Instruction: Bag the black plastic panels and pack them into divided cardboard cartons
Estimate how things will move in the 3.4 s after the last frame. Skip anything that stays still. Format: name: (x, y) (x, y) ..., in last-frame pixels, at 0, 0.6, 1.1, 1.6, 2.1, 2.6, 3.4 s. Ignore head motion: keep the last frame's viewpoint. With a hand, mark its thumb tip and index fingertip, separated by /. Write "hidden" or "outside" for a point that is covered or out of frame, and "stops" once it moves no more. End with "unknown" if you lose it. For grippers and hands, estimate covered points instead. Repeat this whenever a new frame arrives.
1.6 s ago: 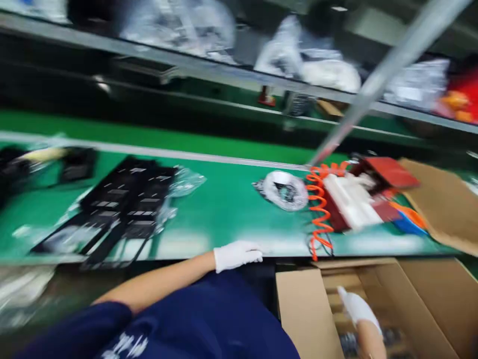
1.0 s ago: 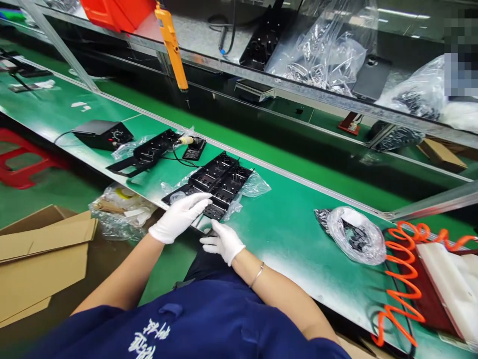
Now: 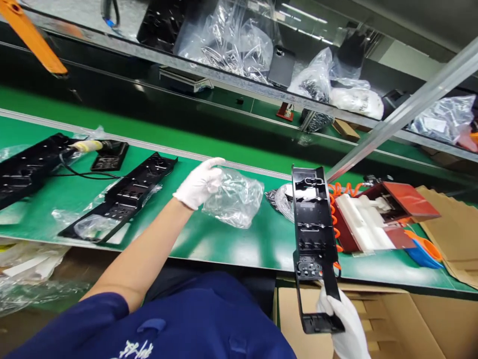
long black plastic panel: (314, 239) (310, 245) (308, 232) (303, 236) (272, 240) (271, 241) (273, 245)
clear plastic bag: (234, 197) (236, 197) (211, 205) (228, 204) (228, 179) stops
left hand: (222, 173)/(223, 164) (214, 190)/(216, 184) (248, 201)/(248, 206) (235, 196)/(236, 188) (233, 180)/(239, 176) (216, 208)/(221, 191) (217, 216)/(220, 196)
right hand: (326, 294)/(325, 305) (328, 296)/(327, 302) (325, 284)/(326, 294) (323, 289)/(322, 295) (307, 283)/(299, 274) (336, 269)/(329, 263) (340, 265)/(332, 266)

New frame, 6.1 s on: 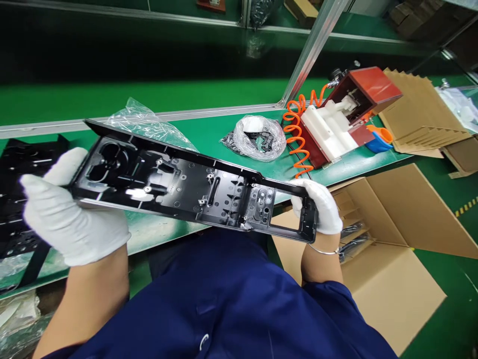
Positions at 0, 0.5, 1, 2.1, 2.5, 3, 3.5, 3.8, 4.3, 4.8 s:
long black plastic panel: (198, 191) (178, 174) (122, 193) (133, 195) (129, 196) (189, 192) (200, 192) stops
small black plastic insert: hidden hidden hidden hidden (267, 142) (234, 136) (152, 131) (146, 136) (156, 139) (149, 141)
right hand: (302, 181)/(283, 186) (235, 227)/(231, 212) unknown

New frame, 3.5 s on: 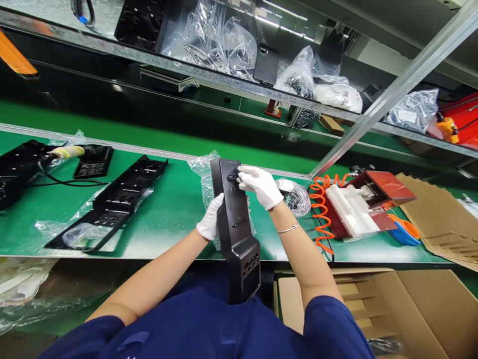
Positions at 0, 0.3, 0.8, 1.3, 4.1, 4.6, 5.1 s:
long black plastic panel: (237, 224) (237, 225) (236, 228) (237, 226) (370, 227) stops
left hand: (224, 193)/(242, 194) (223, 194)/(242, 195) (221, 194)/(234, 191) (222, 198)/(238, 195) (249, 225)/(251, 224) (250, 230)/(251, 229) (251, 233)/(251, 230)
right hand: (238, 175)/(240, 173) (230, 176)/(238, 180) (229, 173)/(234, 170) (235, 171)/(230, 172) (410, 216)/(405, 216) (383, 300)/(382, 296) (392, 290)/(388, 286)

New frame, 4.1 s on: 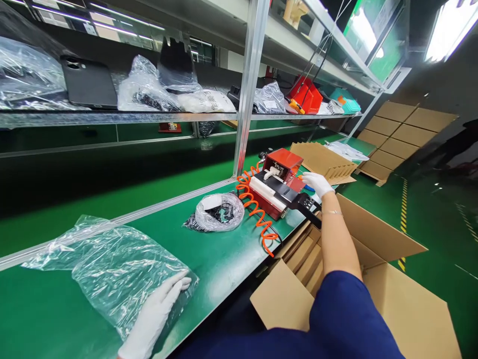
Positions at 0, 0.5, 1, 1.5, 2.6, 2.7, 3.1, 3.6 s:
long black plastic panel: (288, 195) (288, 195) (288, 195) (290, 196) (315, 211) (319, 213) (303, 227) (162, 215)
left hand: (182, 279)/(188, 272) (186, 283)/(192, 276) (189, 286)/(194, 277) (188, 287)/(194, 278) (191, 287)/(196, 279) (191, 287)/(195, 279) (185, 268)/(185, 237) (155, 268)/(150, 267)
right hand: (304, 174)/(302, 175) (320, 241)/(319, 238) (321, 230)/(318, 228) (326, 227)/(322, 225) (352, 227)/(355, 232) (359, 233)/(365, 234) (356, 216)/(360, 204) (189, 248)/(192, 222)

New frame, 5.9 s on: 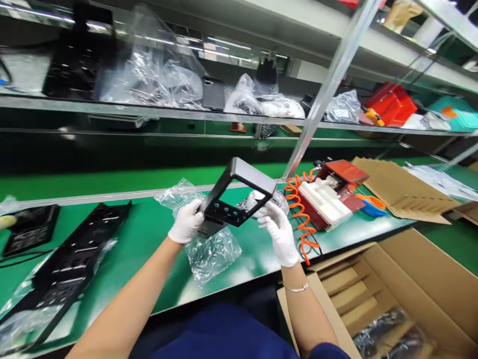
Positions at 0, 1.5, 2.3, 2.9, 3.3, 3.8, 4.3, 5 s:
long black plastic panel: (228, 202) (239, 239) (250, 244) (244, 246) (246, 247) (315, 245) (292, 267) (252, 245)
clear plastic bag: (203, 239) (203, 239) (203, 239) (203, 239) (203, 239) (199, 220) (192, 217) (208, 227)
right hand: (263, 219)/(265, 204) (305, 233)/(307, 241) (318, 243)/(321, 243) (327, 242)/(321, 234) (327, 245)/(322, 234) (390, 282)/(387, 252) (346, 283)/(345, 255) (297, 264)/(300, 256)

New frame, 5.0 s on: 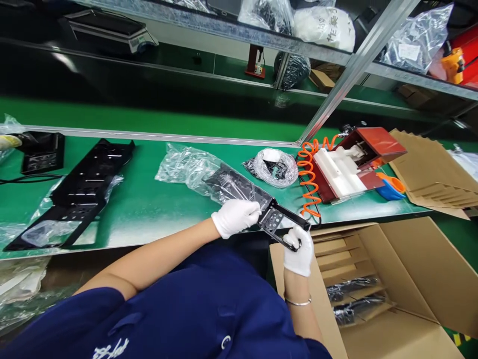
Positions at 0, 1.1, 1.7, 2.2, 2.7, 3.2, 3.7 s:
long black plastic panel: (252, 202) (211, 183) (215, 188) (202, 185) (219, 186) (242, 211) (278, 174)
clear plastic bag: (209, 177) (207, 180) (219, 193) (204, 185) (218, 186) (237, 210) (269, 169)
left hand: (257, 209)/(251, 217) (254, 213)/(249, 221) (183, 178)/(185, 174) (191, 183)/(193, 174) (209, 183)/(209, 178) (235, 172)/(241, 194) unknown
right hand: (295, 227)/(299, 221) (244, 198)/(239, 198) (262, 189)/(263, 186) (254, 218)/(250, 209) (270, 230)/(266, 217) (288, 246)/(291, 243) (318, 269)/(335, 256)

